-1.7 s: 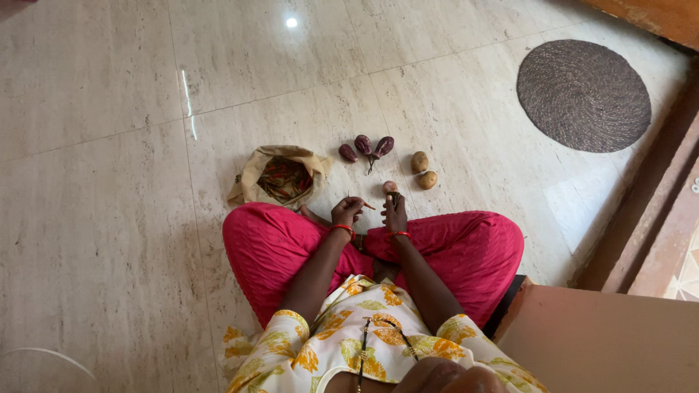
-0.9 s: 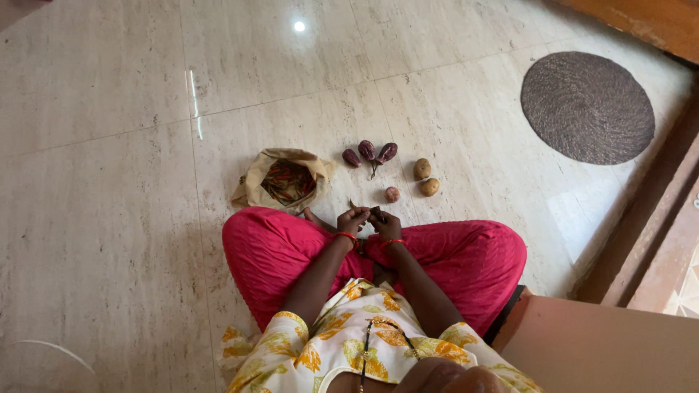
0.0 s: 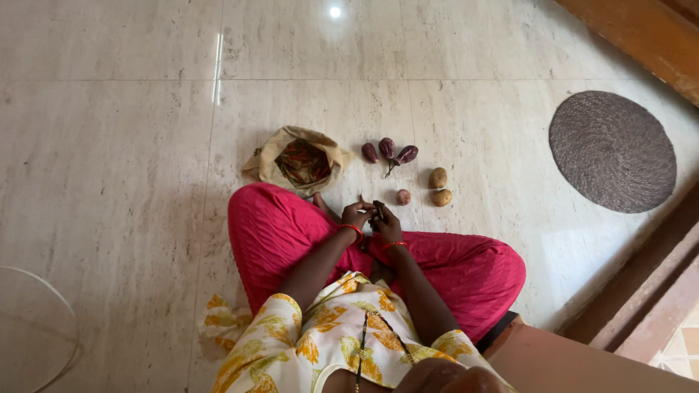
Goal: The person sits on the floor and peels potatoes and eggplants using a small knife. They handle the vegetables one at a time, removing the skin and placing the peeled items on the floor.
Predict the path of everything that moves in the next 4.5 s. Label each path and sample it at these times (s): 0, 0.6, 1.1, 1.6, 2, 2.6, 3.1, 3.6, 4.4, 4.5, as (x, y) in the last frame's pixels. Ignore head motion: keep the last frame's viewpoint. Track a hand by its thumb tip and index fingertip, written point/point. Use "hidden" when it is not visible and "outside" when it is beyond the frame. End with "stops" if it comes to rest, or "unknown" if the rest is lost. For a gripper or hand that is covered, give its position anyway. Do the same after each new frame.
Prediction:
small dark scrub pad: (379, 207) (378, 208) (395, 203) (379, 211) (375, 214) (375, 208) (377, 211) (381, 214) (432, 213) (430, 212)
left hand: (378, 208)/(377, 204) (368, 199)/(367, 198) (371, 202)/(369, 203) (375, 207)/(374, 207) (362, 196)/(359, 197) (374, 206)/(372, 208) (374, 205)/(371, 206) (374, 206)/(376, 203) (358, 194)/(358, 195) (360, 201)/(358, 201)
right hand: (374, 212)/(372, 200) (371, 206)/(372, 208) (391, 201)/(393, 193) (373, 211)/(373, 201) (370, 213)/(373, 208) (373, 207)/(371, 198) (371, 209)/(371, 204) (374, 208)/(376, 214) (441, 205)/(428, 210) (438, 203)/(425, 209)

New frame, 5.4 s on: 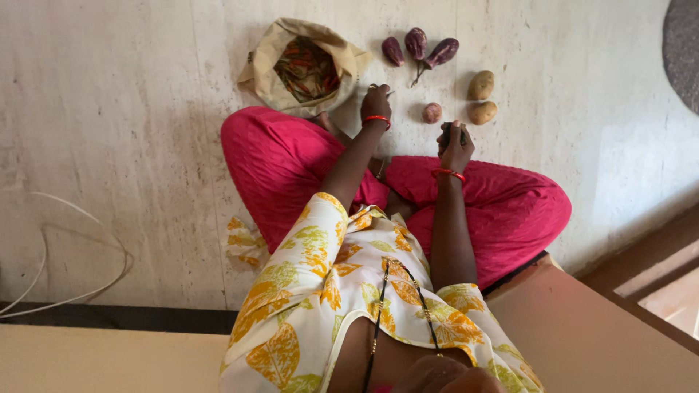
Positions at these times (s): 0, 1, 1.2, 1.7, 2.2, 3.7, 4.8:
red chili pepper: hidden hidden hidden hidden (387, 148) (395, 134) (394, 136)
small dark scrub pad: (450, 131) (449, 133) (449, 133) (450, 129) (426, 130) (402, 143) (402, 138)
left hand: (383, 96)/(388, 87) (333, 66)/(331, 65) (334, 67)/(335, 68) (331, 61)/(328, 49) (393, 133)/(392, 131) (393, 125)/(392, 123) (399, 133)/(396, 129)
right hand: (458, 121)/(444, 128) (457, 123)/(444, 129) (455, 122)/(443, 128) (445, 125)/(446, 121) (422, 138)/(427, 118) (397, 138)/(397, 139) (393, 138)/(390, 132)

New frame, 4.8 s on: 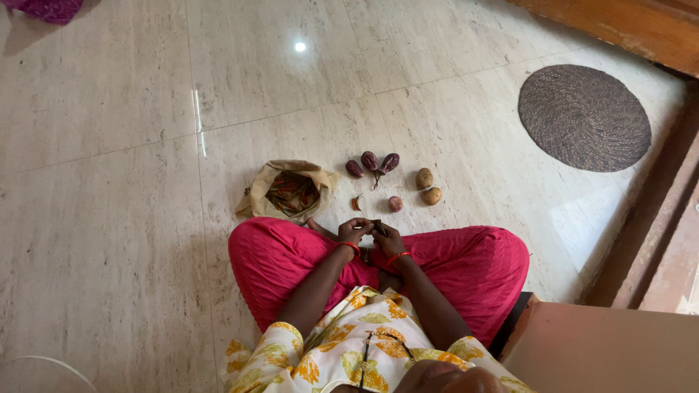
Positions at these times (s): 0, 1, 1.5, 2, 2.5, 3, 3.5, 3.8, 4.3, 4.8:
left hand: (374, 223)/(371, 221) (362, 212)/(360, 213) (373, 221)/(369, 221) (372, 220)/(373, 219) (363, 216)/(364, 213) (367, 218)/(363, 217) stops
right hand: (370, 227)/(366, 224) (392, 210)/(382, 215) (370, 227)/(368, 214) (371, 221)/(368, 225) (367, 226)/(367, 232) (381, 216)/(375, 220) (366, 226)/(362, 225) (367, 227)/(363, 223) (369, 220)/(367, 227) (385, 212)/(380, 214)

